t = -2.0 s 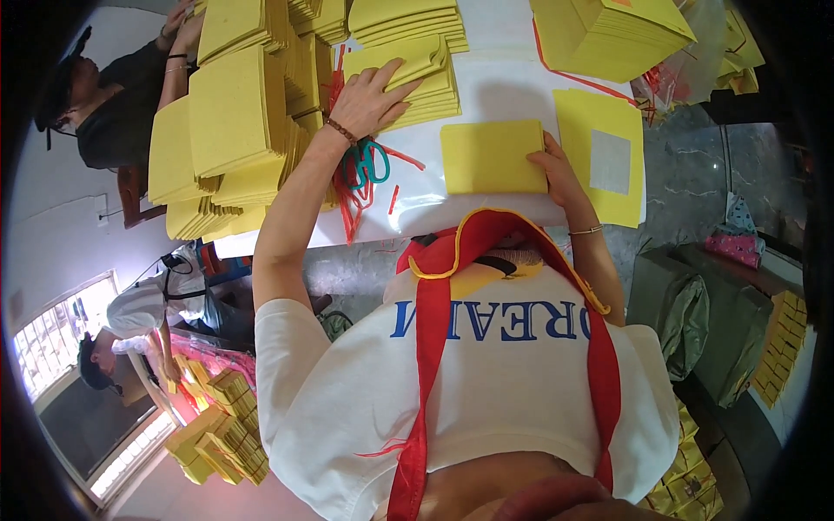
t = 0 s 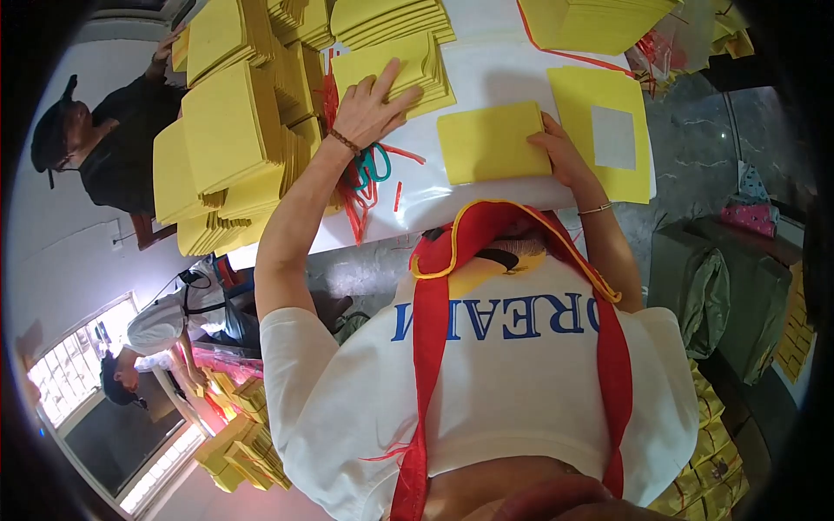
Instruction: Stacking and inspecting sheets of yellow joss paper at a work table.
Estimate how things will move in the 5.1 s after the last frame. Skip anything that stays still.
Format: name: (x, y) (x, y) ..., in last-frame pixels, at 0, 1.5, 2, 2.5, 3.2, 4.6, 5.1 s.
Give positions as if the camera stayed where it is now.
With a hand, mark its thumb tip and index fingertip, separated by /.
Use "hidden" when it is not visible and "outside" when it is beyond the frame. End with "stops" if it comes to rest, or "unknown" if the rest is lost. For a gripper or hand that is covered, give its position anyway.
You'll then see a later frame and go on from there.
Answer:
left hand: (400, 112)/(417, 91) (396, 112)/(389, 69) (396, 108)/(397, 74) (398, 110)/(397, 80) (396, 106)/(390, 74) (409, 93)/(395, 67) (385, 81)/(392, 55)

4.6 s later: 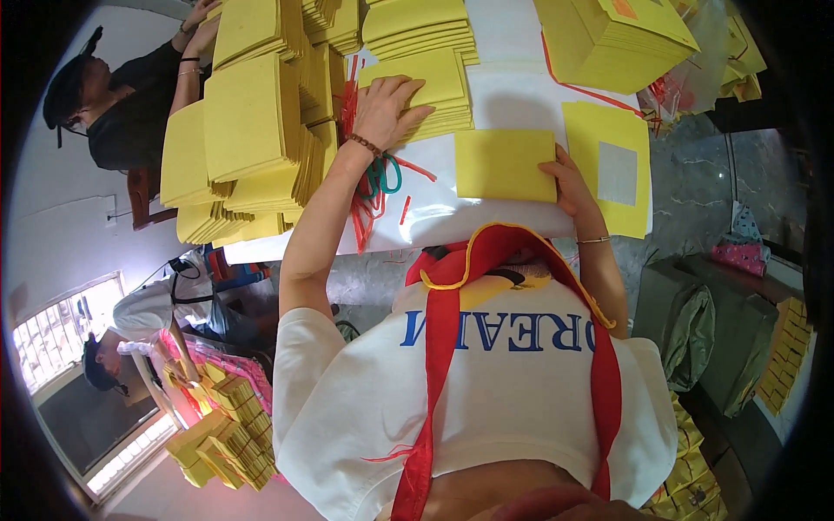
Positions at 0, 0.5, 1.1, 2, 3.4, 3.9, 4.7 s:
left hand: (429, 109)/(418, 82) (407, 94)/(418, 70) (420, 107)/(427, 85) (425, 108)/(427, 83) (406, 109)/(444, 93) (422, 118)/(436, 97) (407, 115)/(439, 104)

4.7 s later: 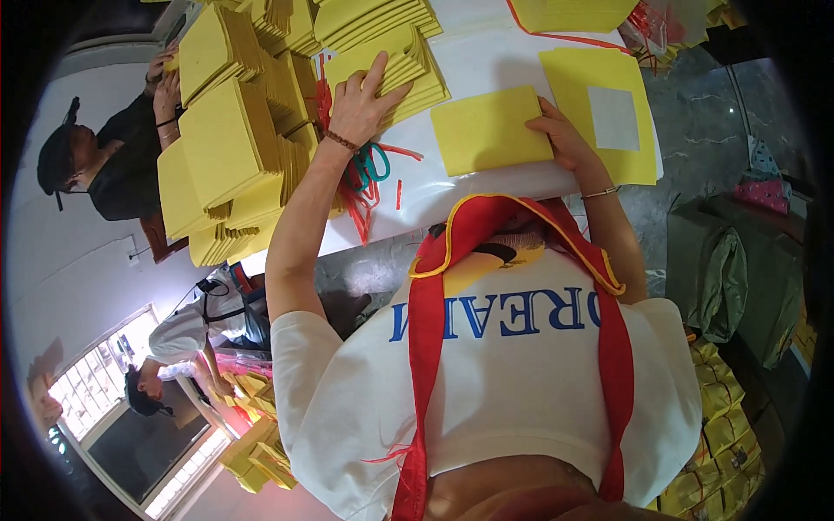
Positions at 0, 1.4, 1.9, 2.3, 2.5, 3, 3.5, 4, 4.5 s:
thin stack of folded yellow joss paper: (491, 130) (489, 130) (490, 129) (489, 129) (490, 130) (491, 127) (409, 68) (390, 56) (383, 64)
left hand: (382, 101)/(410, 83) (393, 104)/(402, 81) (408, 109)/(415, 89) (411, 110)/(417, 92) (411, 107)/(417, 90) (411, 104)/(418, 90) (345, 75)/(353, 63) (345, 70)/(329, 55) (348, 78)/(342, 72)
right hand: (528, 121)/(518, 99) (525, 122)/(514, 100) (527, 120)/(515, 96) (526, 123)/(515, 98) (526, 122)/(516, 99) (527, 121)/(517, 98) (452, 42)/(430, 25) (412, 28)/(420, 9) (413, 49)/(426, 36)

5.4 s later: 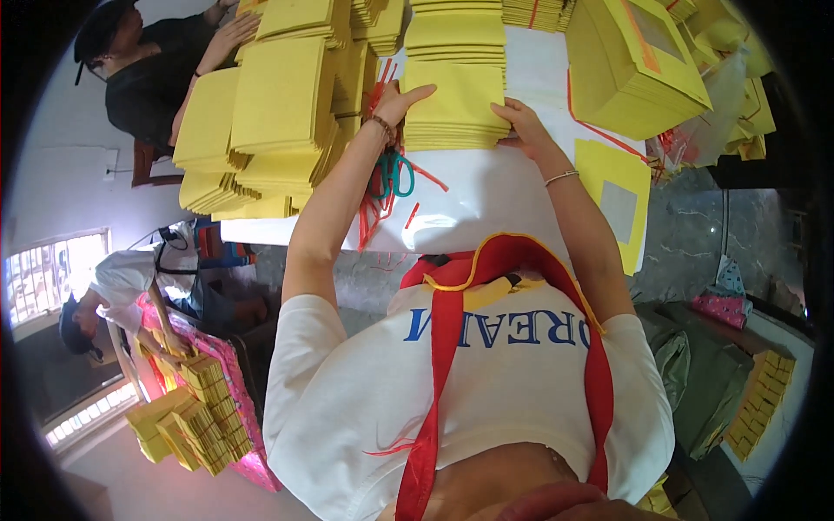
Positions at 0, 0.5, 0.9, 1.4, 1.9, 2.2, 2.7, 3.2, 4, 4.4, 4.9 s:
thick stack of folded yellow joss paper: (453, 109) (484, 117) (485, 128) (502, 116) (475, 118) (502, 137) (505, 133) (503, 135) (499, 124) stops
left hand: (433, 90)/(423, 85) (456, 127)/(415, 61) (456, 154)/(441, 89) (428, 89)/(425, 79) (471, 141)/(429, 78) (487, 178)/(453, 94) (487, 177)/(468, 103) (479, 180)/(472, 109) (481, 183)/(472, 130) (476, 185)/(464, 123) (441, 114)/(448, 82)
right hand: (493, 105)/(492, 101) (518, 147)/(538, 91) (509, 159)/(527, 100) (527, 146)/(528, 120) (528, 167)/(523, 125) (503, 179)/(534, 110) (500, 180)/(533, 119) (500, 180)/(535, 114) (504, 175)/(542, 108) (500, 165)/(540, 97) (495, 162)/(528, 109)

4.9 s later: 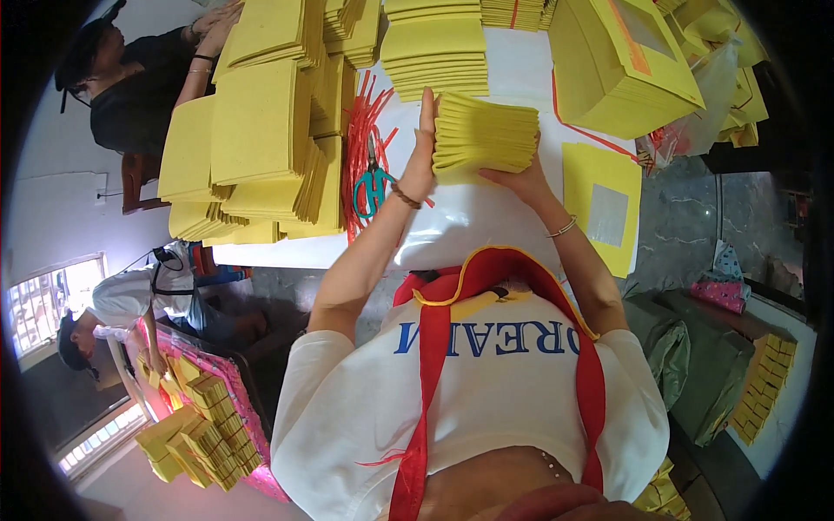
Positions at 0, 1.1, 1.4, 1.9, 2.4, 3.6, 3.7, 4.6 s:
thick stack of folded yellow joss paper: (483, 137) (487, 144) (490, 145) (490, 150) (487, 134) (439, 116) (436, 115) (436, 89)
left hand: (421, 133)/(427, 95) (467, 173)/(474, 100) (470, 174)/(478, 99) (464, 172)/(478, 115) (445, 162)/(433, 101) (409, 117)/(419, 130) (404, 105)/(416, 118) (408, 86)/(417, 95)
right hand: (480, 175)/(512, 116) (493, 175)/(495, 133) (493, 171)/(496, 130) (486, 183)/(504, 122) (525, 197)/(543, 133) (476, 97)/(464, 109) (473, 96)/(460, 105) (472, 73)/(462, 82)

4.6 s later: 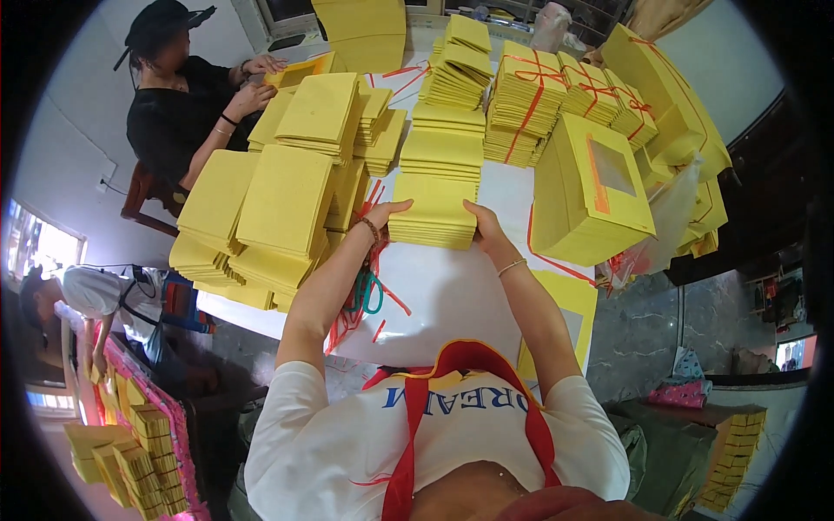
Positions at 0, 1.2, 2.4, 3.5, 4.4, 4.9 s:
yellow joss paper sheet with silver foil square: (563, 326) (563, 326) (558, 334) (564, 312) (526, 315) (512, 307)
left hand: (410, 201)/(415, 210) (398, 194)/(404, 196) (536, 307)/(523, 289) (532, 278)/(540, 279) (536, 301)/(525, 282) (509, 287)/(514, 290)
right hand: (465, 200)/(455, 206) (463, 202)/(448, 197) (575, 330)/(589, 319) (586, 306)/(583, 296) (518, 319)/(520, 293) (525, 300)/(518, 285)

